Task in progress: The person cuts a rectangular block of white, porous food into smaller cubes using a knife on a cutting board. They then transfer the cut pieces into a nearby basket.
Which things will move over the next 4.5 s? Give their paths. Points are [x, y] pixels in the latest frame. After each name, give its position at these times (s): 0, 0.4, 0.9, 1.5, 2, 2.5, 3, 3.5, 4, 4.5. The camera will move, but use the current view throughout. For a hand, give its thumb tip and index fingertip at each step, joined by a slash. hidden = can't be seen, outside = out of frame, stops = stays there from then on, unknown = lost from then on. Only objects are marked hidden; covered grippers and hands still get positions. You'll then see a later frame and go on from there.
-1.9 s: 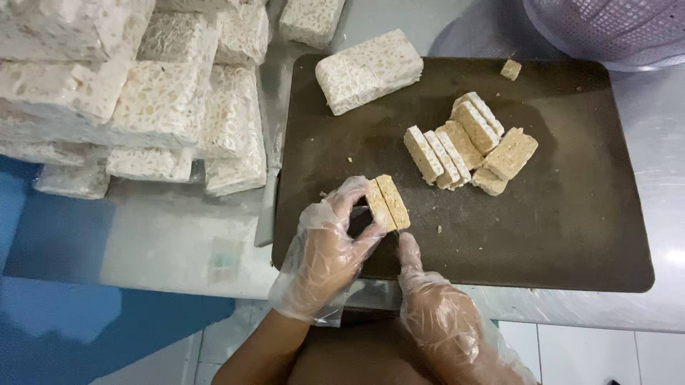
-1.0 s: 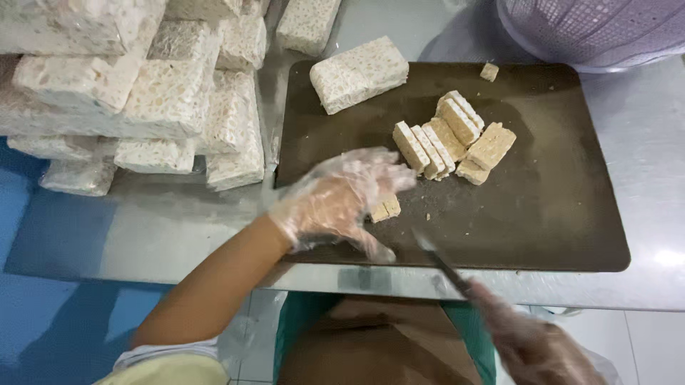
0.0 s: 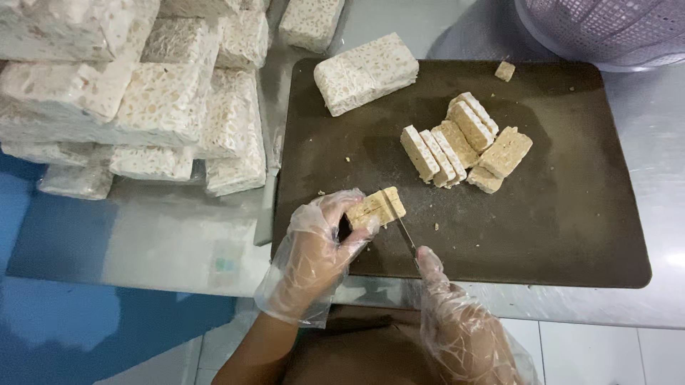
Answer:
kitchen knife with pale handle: [414, 253] [413, 248] [415, 252] [401, 241] [401, 253] [386, 239] [525, 194] [481, 279] [383, 254] [405, 231]
stack of tempeh slices: [376, 209] [377, 209] [373, 212] [373, 212] [365, 215] [366, 211] [391, 209] [424, 193] stops
stack of tempeh slices: [426, 154] [426, 154] [426, 154] [426, 154] [426, 154] [426, 154] [426, 154] [445, 171] [429, 154] [364, 210]
left hand: [373, 230]/[361, 199] [375, 232]/[364, 199] [348, 211]/[346, 203] [363, 222]/[353, 206] [335, 212]/[332, 209] [362, 220]/[346, 206] [399, 222]/[373, 184] [434, 161]/[434, 145] [420, 154]/[431, 145] [382, 238]/[344, 166]
right hand: [423, 272]/[434, 299] [450, 326]/[442, 291] [424, 274]/[434, 290] [461, 323]/[442, 283] [419, 302]/[431, 287] [406, 292]/[400, 253] [521, 226]/[534, 189] [500, 310]/[486, 282] [403, 277]/[397, 262] [442, 254]/[434, 249]

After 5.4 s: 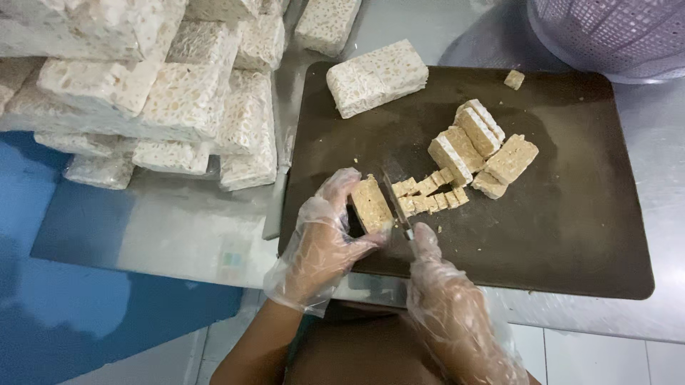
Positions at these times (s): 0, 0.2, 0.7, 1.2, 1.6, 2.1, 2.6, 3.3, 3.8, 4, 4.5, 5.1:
kitchen knife with pale handle: [409, 233] [407, 239] [399, 245] [395, 238] [407, 250] [422, 265] [438, 281] [393, 255] [389, 249] [382, 242] [383, 253] [377, 256]
stack of tempeh slices: [371, 205] [371, 204] [369, 202] [369, 200] [378, 209] [379, 215] [357, 213] [349, 219] [349, 219] [350, 220] [344, 223] [340, 225]
left hand: [388, 238]/[360, 176] [386, 234]/[360, 179] [377, 220]/[352, 177] [378, 222]/[350, 174] [388, 238]/[386, 177] [377, 243]/[387, 201] [377, 246]/[353, 190] [357, 235]/[342, 204] [358, 238]/[343, 207] [356, 242]/[341, 208] [345, 241]/[332, 214] [334, 236]/[323, 213]
right hand: [418, 246]/[413, 289] [415, 252]/[416, 289] [414, 260]/[417, 297] [422, 293]/[414, 247] [411, 280]/[400, 232] [420, 293]/[410, 244] [479, 294]/[462, 283] [406, 276]/[422, 300] [410, 300]/[412, 270] [407, 292]/[403, 253] [401, 300]/[413, 302] [448, 318]/[429, 276]

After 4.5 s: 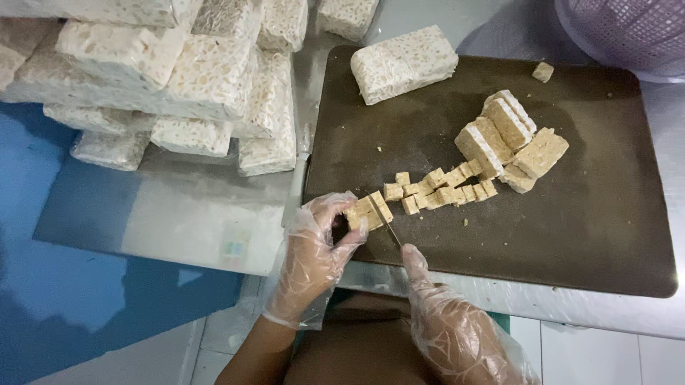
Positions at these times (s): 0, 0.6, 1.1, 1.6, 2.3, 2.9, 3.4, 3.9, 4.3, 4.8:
kitchen knife with pale handle: [399, 245] [395, 248] [382, 241] [476, 218] [577, 171] stops
stack of tempeh slices: [457, 186] [457, 186] [457, 186] [457, 186] [449, 177] [424, 145] outside hidden hidden hidden
stack of tempeh slices: [368, 213] [364, 214] [365, 213] [386, 203] [411, 176] [408, 147] outside hidden hidden hidden
left hand: [366, 231]/[353, 203] [354, 225]/[343, 202] [356, 225]/[343, 200] [403, 245]/[376, 161] [418, 203]/[414, 143] [416, 155]/[405, 132] outside unknown
right hand: [417, 293]/[427, 296] [466, 312]/[446, 269] [427, 311]/[438, 270] [476, 250]/[476, 214] [455, 201]/[452, 154] [425, 157]/[424, 143] outside outside [473, 198]/[474, 188] [530, 69]/[519, 66]

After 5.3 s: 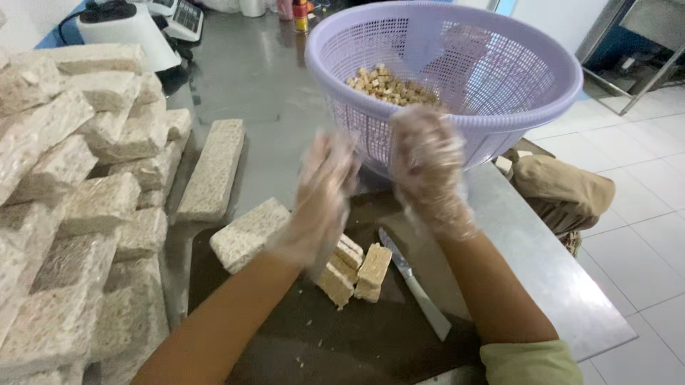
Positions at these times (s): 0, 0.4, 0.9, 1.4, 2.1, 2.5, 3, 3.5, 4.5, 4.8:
kitchen knife with pale handle: [409, 276] [409, 276] [409, 276] [402, 263] [428, 255] [380, 293] [355, 305] [345, 308] [350, 327] [348, 330]
stack of tempeh slices: [336, 280] [336, 280] [340, 269] [336, 269] [324, 277] [324, 281] [315, 289] [315, 295] stops
left hand: [339, 154]/[343, 151] [423, 83]/[421, 63] [339, 256]/[340, 254] [334, 264]/[345, 252] [329, 297]/[308, 253] [324, 306]/[332, 260] [331, 314]/[310, 264] [326, 321]/[305, 268] [326, 311]/[295, 272] [324, 306]/[294, 274]
right hand: [395, 126]/[392, 127] [470, 92]/[474, 65] [433, 269]/[432, 247] [426, 305]/[423, 280] [444, 301]/[438, 281] [398, 332]/[393, 307] [379, 336]/[374, 314] [376, 346]/[371, 324] [382, 374]/[361, 321] [379, 378]/[357, 324]

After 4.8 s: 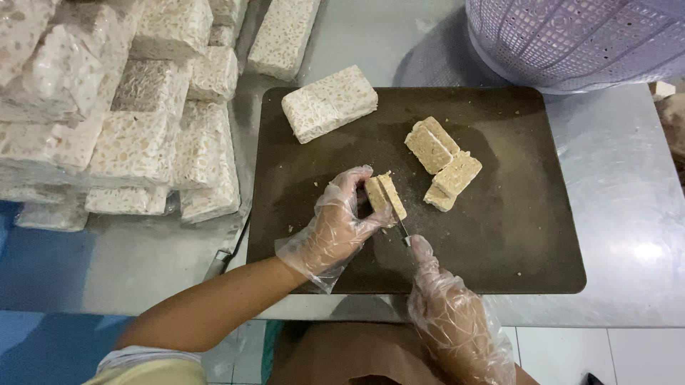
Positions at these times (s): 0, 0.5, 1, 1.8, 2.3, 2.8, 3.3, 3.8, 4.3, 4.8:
kitchen knife with pale handle: [407, 241] [407, 237] [396, 230] [440, 282] [413, 239] [408, 246] [436, 236] [423, 228] [400, 254] [398, 250]
spare knife with pale handle: [224, 257] [224, 257] [224, 257] [224, 257] [224, 257] [224, 257] [214, 254] [123, 238] [131, 236] [131, 236]
stack of tempeh slices: [385, 199] [386, 199] [384, 198] [373, 202] [366, 204] stops
left hand: [390, 211]/[367, 170] [390, 215]/[364, 169] [387, 209]/[365, 165] [397, 236]/[402, 205] [360, 224]/[354, 192] [368, 236]/[349, 174] [209, 284]/[198, 265] [121, 246]/[103, 225] [356, 207]/[352, 194] [355, 209]/[350, 196]
right hand: [425, 291]/[418, 238] [436, 287]/[423, 243] [420, 281]/[414, 232] [453, 313]/[450, 274] [449, 283]/[444, 256] [423, 286]/[423, 249] [439, 266]/[444, 228] [428, 262]/[434, 226] [407, 285]/[400, 267] [408, 299]/[418, 269]

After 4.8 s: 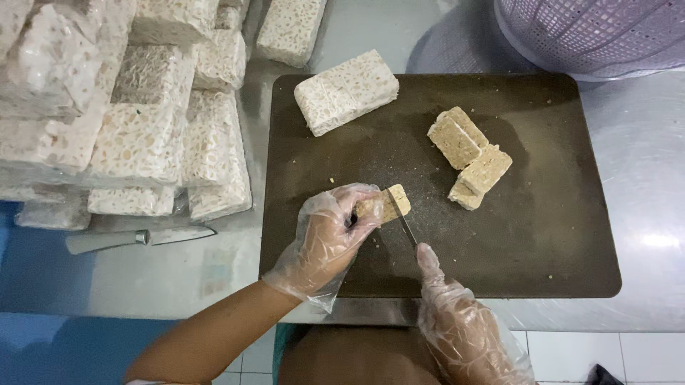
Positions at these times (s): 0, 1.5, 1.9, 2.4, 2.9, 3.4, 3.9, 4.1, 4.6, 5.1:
kitchen knife with pale handle: [416, 248] [408, 248] [411, 260] [398, 249] [394, 246] [520, 216] [501, 214] [450, 263] [412, 229] [391, 237]
stack of tempeh slices: [384, 205] [379, 210] [380, 214] [371, 216] [370, 222] [437, 219] stops
stack of tempeh slices: [458, 137] [458, 137] [458, 137] [458, 137] [458, 137] [458, 137] [446, 137] [418, 130] [356, 201] [358, 220]
left hand: [381, 211]/[374, 197] [370, 224]/[360, 202] [366, 224]/[358, 203] [367, 220]/[354, 200] [369, 223]/[358, 199] [421, 161]/[428, 140] [447, 153]/[455, 130] [412, 143]/[415, 101] [370, 225]/[332, 174] [368, 248]/[350, 185]
right hand: [428, 300]/[438, 269] [428, 325]/[437, 285] [441, 300]/[433, 273] [434, 323]/[438, 281] [425, 301]/[406, 254] [502, 246]/[528, 203] [490, 246]/[502, 209] [458, 276]/[451, 248] [428, 298]/[449, 274] [417, 281]/[435, 262]

